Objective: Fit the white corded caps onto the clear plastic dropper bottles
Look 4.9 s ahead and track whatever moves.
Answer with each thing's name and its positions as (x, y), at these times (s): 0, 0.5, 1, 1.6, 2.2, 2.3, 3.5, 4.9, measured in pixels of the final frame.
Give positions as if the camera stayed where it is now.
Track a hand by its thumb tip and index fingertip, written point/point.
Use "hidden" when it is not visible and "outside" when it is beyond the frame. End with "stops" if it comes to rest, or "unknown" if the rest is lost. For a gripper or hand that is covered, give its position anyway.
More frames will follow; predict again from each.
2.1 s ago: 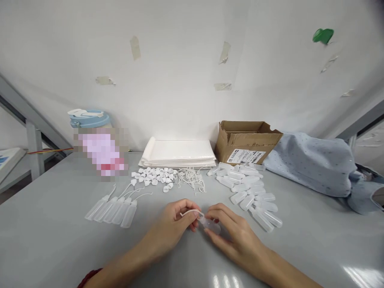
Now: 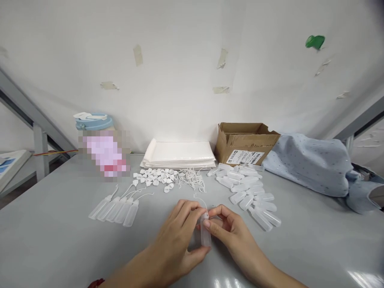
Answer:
clear plastic dropper bottle: (206, 231) (153, 214) (136, 217) (135, 214) (138, 211) stops
white corded cap: (204, 206) (159, 197) (144, 202) (144, 197) stops
clear plastic dropper bottle: hidden hidden hidden hidden hidden hidden (236, 193) (208, 203)
white corded cap: hidden hidden hidden hidden hidden hidden (181, 167) (194, 202)
left hand: (201, 244)/(210, 220) (151, 225)/(162, 203) (134, 228)/(146, 207) (130, 224)/(145, 202) (147, 210)/(157, 192) (154, 202)/(162, 189) (183, 165)/(182, 168) (194, 202)/(194, 203)
right hand: (204, 220)/(209, 221) (206, 214)/(207, 216) (206, 213)/(206, 215) (206, 210)/(207, 214) (213, 203)/(213, 207) (215, 203)/(215, 204) (234, 192)/(228, 194) (215, 209)/(209, 202)

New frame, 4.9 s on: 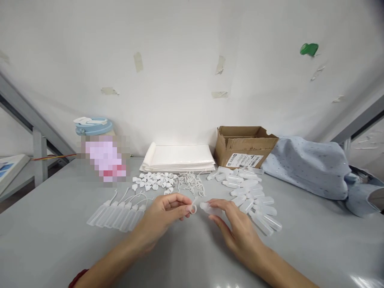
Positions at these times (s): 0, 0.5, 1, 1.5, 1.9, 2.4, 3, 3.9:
clear plastic dropper bottle: (208, 208) (205, 221) (207, 221) (208, 223) (208, 226) (206, 228) stops
white corded cap: (194, 207) (200, 207) (199, 207) (203, 206) (203, 208) (203, 205) stops
left hand: (193, 207)/(194, 208) (198, 210)/(199, 217) (201, 214)/(202, 217) (204, 222)/(203, 218) (204, 223)/(204, 221) (200, 217)/(202, 216) (200, 238)/(209, 215) (207, 244)/(206, 216)
right hand: (215, 214)/(209, 206) (212, 227)/(196, 213) (212, 230)/(200, 212) (212, 231)/(203, 211) (212, 233)/(203, 212) (207, 228)/(196, 217) (209, 227)/(197, 218) (202, 227)/(208, 223)

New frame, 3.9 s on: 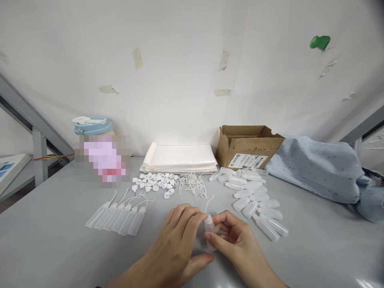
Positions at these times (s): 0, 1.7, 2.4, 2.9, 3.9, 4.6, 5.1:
clear plastic dropper bottle: (211, 234) (147, 221) (146, 221) (146, 221) hidden hidden (149, 217)
white corded cap: (208, 209) (155, 201) (153, 202) (153, 201) hidden hidden (154, 200)
clear plastic dropper bottle: hidden hidden hidden hidden hidden (237, 203) (223, 223)
white corded cap: hidden hidden hidden hidden hidden (180, 188) (200, 214)
left hand: (209, 250)/(208, 221) (145, 237)/(151, 213) (145, 238)/(154, 209) (143, 235)/(154, 209) (197, 194)/(200, 195) (178, 189)/(179, 190) (189, 214)/(197, 218)
right hand: (204, 233)/(211, 228) (215, 221)/(210, 219) (214, 218)/(213, 217) (232, 198)/(232, 194) (238, 200)/(230, 202) (253, 206)/(237, 207) (231, 230)/(220, 223)

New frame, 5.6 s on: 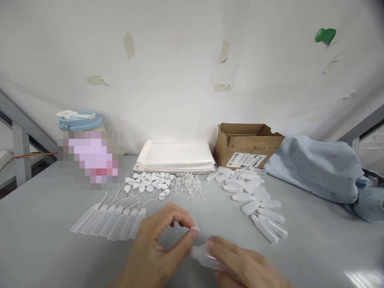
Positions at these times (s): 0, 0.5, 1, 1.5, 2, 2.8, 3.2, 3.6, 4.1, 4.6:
clear plastic dropper bottle: (207, 257) (210, 240) (215, 247) (215, 246) (209, 246) (209, 234) (210, 239) (207, 241) (171, 227) (148, 223)
white corded cap: (194, 225) (198, 227) (204, 229) (199, 229) (198, 227) (203, 213) (206, 218) (206, 215) (174, 205) (152, 202)
left hand: (191, 227)/(192, 235) (193, 235)/(201, 237) (206, 242)/(209, 238) (205, 237)/(209, 240) (200, 238)/(205, 244) (205, 247)/(209, 224) (206, 246)/(207, 226) (202, 243)/(209, 225) (163, 236)/(174, 217) (139, 232)/(150, 218)
right hand: (223, 262)/(206, 251) (225, 250)/(219, 259) (216, 246)/(212, 234) (212, 254)/(210, 234) (206, 260)/(200, 230) (207, 250)/(200, 224) (208, 248)/(202, 226) (204, 243)/(199, 232) (206, 245)/(200, 224) (206, 239)/(201, 222)

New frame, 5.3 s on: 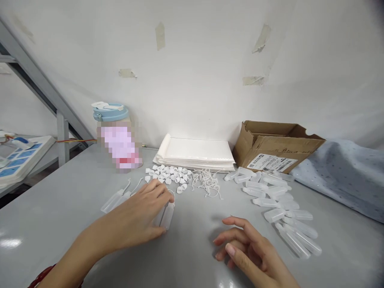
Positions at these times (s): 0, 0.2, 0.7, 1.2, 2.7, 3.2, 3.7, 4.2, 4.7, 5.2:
left hand: (162, 224)/(171, 211) (160, 223)/(169, 212) (161, 225)/(168, 211) (159, 222)/(167, 210) (163, 231)/(175, 206) (159, 228)/(173, 214) (159, 230)/(174, 215) (160, 230)/(174, 215) (188, 211)/(187, 220) (219, 189)/(220, 190)
right hand: (230, 238)/(220, 224) (230, 238)/(221, 224) (230, 238)/(221, 226) (229, 237)/(220, 225) (269, 199)/(264, 191) (270, 199)/(266, 192) (270, 200)/(265, 192) (271, 200)/(265, 193) (256, 210)/(251, 212) (255, 218)/(249, 224)

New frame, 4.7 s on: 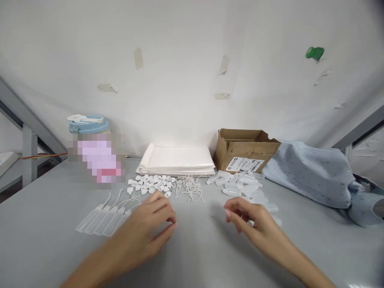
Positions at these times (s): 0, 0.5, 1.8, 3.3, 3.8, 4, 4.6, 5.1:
clear plastic dropper bottle: hidden hidden (233, 194) (208, 241) (208, 236) (209, 235) (205, 241) (169, 229)
white corded cap: hidden (202, 194) (189, 215) (197, 220) (206, 210) (207, 209) (205, 214) (174, 207)
left hand: (170, 216)/(169, 225) (201, 192)/(202, 193) (191, 211)/(189, 215) (204, 228)/(208, 231) (201, 248)/(210, 218) (202, 245)/(213, 221) (202, 254)/(209, 227) (164, 243)/(173, 223)
right hand: (230, 207)/(228, 210) (233, 215)/(228, 222) (242, 201)/(226, 190) (204, 239)/(195, 221) (204, 234)/(206, 224) (205, 231)/(207, 224) (202, 236)/(203, 229) (196, 272)/(192, 222)

